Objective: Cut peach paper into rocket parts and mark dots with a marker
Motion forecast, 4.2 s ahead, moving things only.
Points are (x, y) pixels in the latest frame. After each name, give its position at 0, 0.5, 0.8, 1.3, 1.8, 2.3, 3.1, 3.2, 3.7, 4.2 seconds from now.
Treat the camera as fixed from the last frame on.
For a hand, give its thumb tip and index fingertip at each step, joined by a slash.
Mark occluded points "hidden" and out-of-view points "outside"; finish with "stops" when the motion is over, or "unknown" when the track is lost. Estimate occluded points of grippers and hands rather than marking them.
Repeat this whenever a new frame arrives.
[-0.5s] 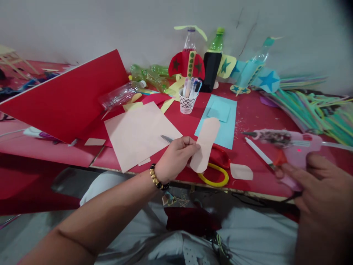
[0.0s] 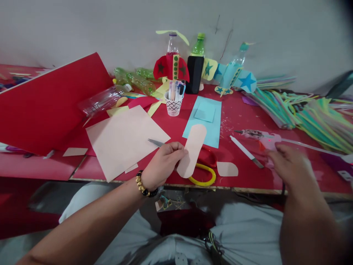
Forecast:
long rounded peach paper strip: (192, 151) (194, 154) (195, 156) (197, 159) (198, 157) (204, 168) (195, 174) (195, 174) (193, 178) (193, 181)
short peach paper fin: (227, 169) (227, 169) (227, 169) (226, 168) (228, 173) (221, 187) (208, 175) (208, 175) (208, 176) (206, 177)
pink hot glue gun: (264, 147) (264, 149) (257, 150) stops
left hand: (188, 150)/(184, 157) (191, 152)/(186, 159) (192, 154)/(187, 162) (194, 164)/(194, 161) (194, 166)/(195, 166) (195, 174)/(191, 178) (198, 180)/(190, 184) (199, 181)/(190, 184) (199, 181)/(192, 186) (201, 181)/(197, 187)

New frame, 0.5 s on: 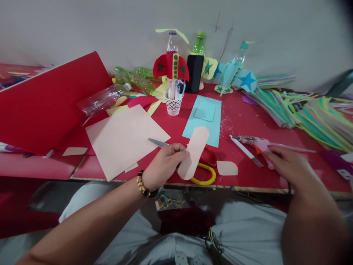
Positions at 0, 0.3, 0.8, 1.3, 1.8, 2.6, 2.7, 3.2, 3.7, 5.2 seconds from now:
long rounded peach paper strip: (194, 153) (195, 155) (198, 158) (198, 156) (204, 167) (195, 173) (195, 173) (193, 177) (194, 180) (202, 187)
short peach paper fin: (227, 168) (227, 168) (226, 167) (228, 172) (222, 185) (208, 174) (208, 173) (208, 174) (206, 175) (210, 173)
left hand: (191, 151)/(186, 159) (192, 153)/(187, 161) (194, 163)/(194, 161) (194, 165)/(195, 165) (195, 174)/(191, 177) (198, 179)/(190, 183) (199, 180)/(190, 183) (199, 180)/(192, 185) (201, 180)/(197, 186) (208, 180)/(215, 170)
right hand: (263, 152)/(263, 154) (245, 162)/(246, 152) (230, 168)/(227, 161) (229, 166)/(232, 168) (229, 176)/(232, 177) (213, 164)/(218, 169) (213, 165)/(218, 169) (214, 164)/(219, 168) (215, 166)/(219, 171) (217, 165)/(222, 170)

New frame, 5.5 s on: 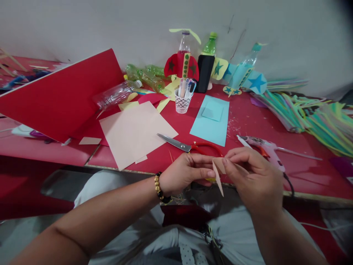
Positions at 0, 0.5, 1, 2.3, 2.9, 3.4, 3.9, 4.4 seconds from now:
long rounded peach paper strip: (217, 177) (223, 172) (222, 169) (219, 177) (223, 174) (219, 169) (219, 160) (214, 159)
short peach paper fin: (221, 165) hidden hidden hidden hidden hidden (238, 157) (231, 156)
left hand: (219, 175)/(224, 164) (217, 169)/(219, 168) (214, 162)/(212, 167) (211, 163)/(207, 165) (213, 167)/(207, 166) (213, 166)/(205, 165) (212, 161)/(206, 163) (210, 162)/(207, 165)
right hand: (225, 160)/(230, 166) (223, 161)/(227, 168) (221, 155)/(226, 162) (219, 166)/(226, 171) (221, 164)/(228, 168) (222, 162)/(225, 164) (219, 158)/(218, 155) (216, 161)/(213, 154)

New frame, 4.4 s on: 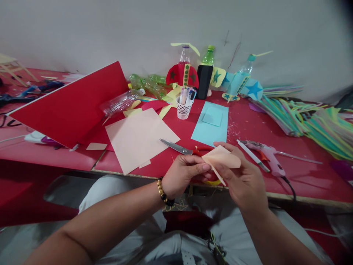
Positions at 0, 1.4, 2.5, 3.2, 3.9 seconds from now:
long rounded peach paper strip: (215, 163) (209, 172) (204, 171) (209, 177) (211, 183)
left hand: (212, 166)/(209, 169) (209, 162)/(208, 163) (211, 165)/(209, 165) (209, 161)/(209, 159) (214, 169)/(209, 172)
right hand: (217, 165)/(214, 158) (215, 171)/(214, 164) (214, 170)/(210, 170) (216, 166)/(212, 169) (217, 169)/(215, 179)

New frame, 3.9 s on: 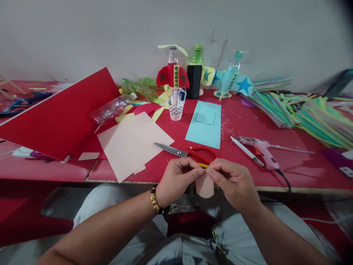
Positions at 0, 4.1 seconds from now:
long rounded peach paper strip: (205, 184) (178, 155)
red and yellow handled scissors: (188, 155) (211, 197)
left hand: (206, 169)/(202, 173) (171, 145)/(169, 153)
right hand: (209, 169)/(209, 179) (209, 195)/(206, 203)

